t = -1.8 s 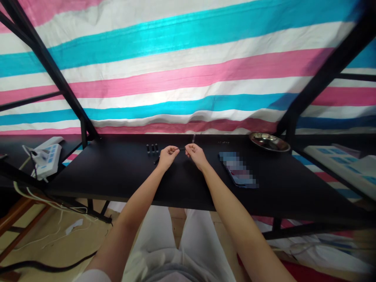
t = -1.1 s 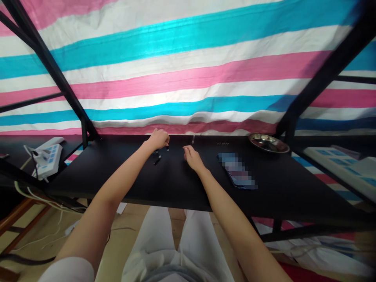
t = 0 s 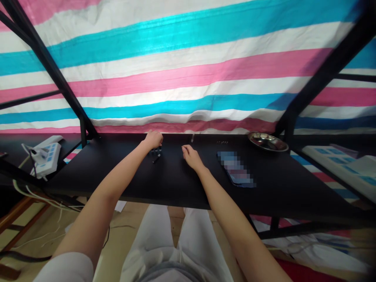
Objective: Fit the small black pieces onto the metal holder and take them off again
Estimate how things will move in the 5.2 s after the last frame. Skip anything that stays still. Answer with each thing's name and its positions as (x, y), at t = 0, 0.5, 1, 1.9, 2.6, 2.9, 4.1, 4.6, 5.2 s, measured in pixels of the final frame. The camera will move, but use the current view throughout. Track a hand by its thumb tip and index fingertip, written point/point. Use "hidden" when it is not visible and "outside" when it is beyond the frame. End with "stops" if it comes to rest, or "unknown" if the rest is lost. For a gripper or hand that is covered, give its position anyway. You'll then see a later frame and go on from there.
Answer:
small black piece: hidden hidden hidden hidden (174, 141) (175, 142) (177, 144) (169, 147) (163, 146)
small grey metal tube: (193, 139) (193, 139) (193, 139) (193, 139) (193, 135) (186, 140) (180, 143) hidden hidden
left hand: (160, 145)/(161, 143) (164, 142)/(165, 140) (167, 146)/(169, 141) (189, 140)/(191, 136) (173, 144)/(172, 143) (174, 145)/(172, 144) (177, 147)/(175, 146) (168, 148)/(166, 147) (146, 142)/(151, 144)
right hand: (183, 149)/(181, 148) (183, 148)/(181, 148) (184, 149)/(181, 149) (188, 150)/(191, 144) (188, 143)/(189, 137) (190, 138)/(189, 137) (182, 143)/(179, 143) (172, 150)/(169, 147) (163, 150)/(163, 150)

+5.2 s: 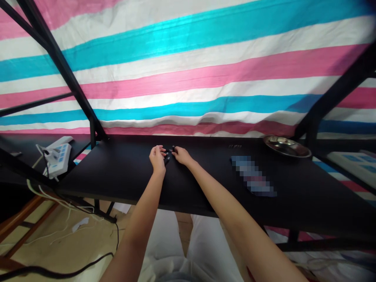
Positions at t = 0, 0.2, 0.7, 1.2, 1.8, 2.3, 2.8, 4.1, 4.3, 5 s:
small black piece: (173, 149) (173, 149) (174, 150) (174, 150) (176, 151) (177, 152) (194, 154) (193, 156) (193, 159) (202, 143)
small grey metal tube: hidden hidden hidden hidden hidden hidden hidden (202, 153) (198, 161) (207, 138)
left hand: (157, 144)/(162, 147) (158, 145)/(162, 147) (191, 163)/(194, 159) (192, 168)/(193, 161) (182, 154)/(182, 144) (176, 149)/(176, 149) (192, 156)/(192, 153) (194, 158)/(190, 156) (196, 161)/(194, 159) (190, 158)/(193, 158)
right hand: (173, 153)/(172, 153) (173, 154)/(173, 154) (194, 160)/(196, 153) (198, 163)/(197, 156) unknown

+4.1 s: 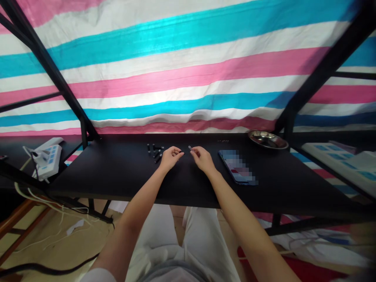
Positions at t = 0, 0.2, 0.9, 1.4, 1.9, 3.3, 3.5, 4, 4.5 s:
small black piece: (183, 152) (183, 155) (193, 139) (193, 141) (196, 141) hidden hidden hidden hidden
small black piece: (158, 159) (158, 159) (158, 159) (158, 159) hidden hidden hidden (149, 157) (170, 150)
small grey metal tube: (190, 148) (186, 156) (195, 135) stops
left hand: (184, 153)/(181, 152) (185, 156)/(184, 154) (181, 154)/(183, 154) (181, 154)/(184, 154) (164, 149)/(164, 148) (154, 142)/(155, 142) (145, 141)/(146, 141) (134, 143)/(136, 143) (164, 143)/(163, 140)
right hand: (191, 152)/(190, 152) (186, 156)/(183, 156) (192, 139)/(193, 140) (193, 142)/(193, 142) (197, 143)/(197, 140) (166, 163)/(162, 158) (162, 164)/(155, 160) (153, 162)/(147, 163) (173, 152)/(170, 150)

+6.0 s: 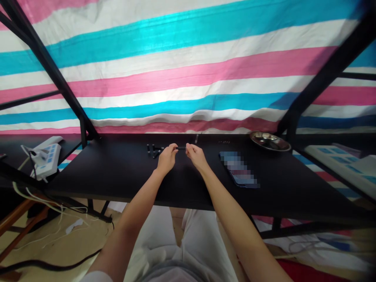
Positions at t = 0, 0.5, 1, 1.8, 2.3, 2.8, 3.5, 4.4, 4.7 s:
small black piece: (182, 147) (179, 148) (177, 149) (176, 147) (179, 153) (193, 143) (195, 144) hidden hidden
left hand: (176, 150)/(178, 148) (174, 147)/(175, 157) (173, 144)/(172, 157) (174, 148)/(174, 149) (179, 154)/(180, 152) (177, 153)/(179, 153) (177, 153)/(179, 153) (159, 151)/(159, 148) (160, 156)/(159, 156)
right hand: (187, 144)/(188, 154) (185, 145)/(187, 155) (185, 146)/(186, 155) (189, 150)/(186, 149) (181, 156)/(179, 157) (192, 143)/(193, 144) (195, 145)/(194, 144) (197, 146)/(197, 148) (191, 149)/(189, 150)

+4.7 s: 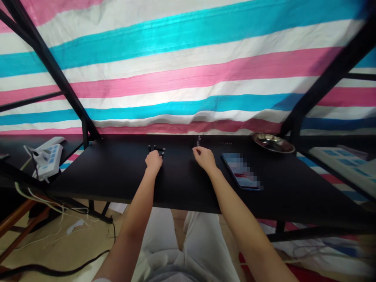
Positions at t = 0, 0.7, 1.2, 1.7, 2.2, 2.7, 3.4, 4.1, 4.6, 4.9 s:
small black piece: (157, 154) (185, 150) (184, 150) (180, 149) (179, 151) (181, 153) (190, 152) (194, 147) (198, 146) hidden
left hand: (162, 157)/(160, 157) (182, 153)/(181, 144) (181, 153)/(182, 151) (174, 147)/(177, 153) (180, 153)/(179, 152) (181, 153)/(180, 152) (178, 155)/(179, 153) (179, 157)/(181, 158) (179, 158)/(181, 159) (170, 156)/(169, 153)
right hand: (193, 150)/(191, 151) (191, 145)/(192, 155) (190, 145)/(192, 155) (191, 145)/(192, 155) (190, 147)/(189, 148) (182, 155)/(182, 155) (189, 152)/(189, 152) (193, 148)/(193, 148) (198, 148)/(198, 148) (198, 148)/(198, 148)

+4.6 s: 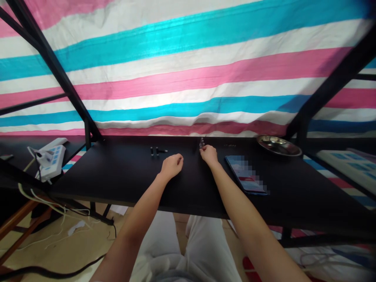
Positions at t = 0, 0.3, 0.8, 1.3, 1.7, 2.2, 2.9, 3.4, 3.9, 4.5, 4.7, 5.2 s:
small black piece: (163, 151) (163, 151) (164, 151) (165, 151) (177, 145) (184, 151) (182, 151) (179, 150) (182, 153) (184, 156) (185, 156) (193, 157)
left hand: (182, 160)/(183, 161) (172, 158)/(171, 155) (161, 145)/(165, 149) (156, 145)/(160, 149) (175, 147)/(168, 143) (182, 154)/(181, 150) (176, 148)/(177, 157) (176, 148)/(174, 154) (183, 154)/(181, 156) (183, 156)/(183, 156) (182, 157)/(187, 154) (180, 159)/(183, 152)
right hand: (201, 150)/(200, 150) (201, 150)/(201, 150) (182, 151)/(182, 149) (166, 152)/(166, 152) (182, 148)/(182, 147) (188, 153)/(188, 152) (188, 152)/(189, 151) (191, 149)/(192, 149) (189, 152)/(189, 151) (184, 157)/(184, 156) (184, 159)/(184, 158) (192, 158)/(194, 157)

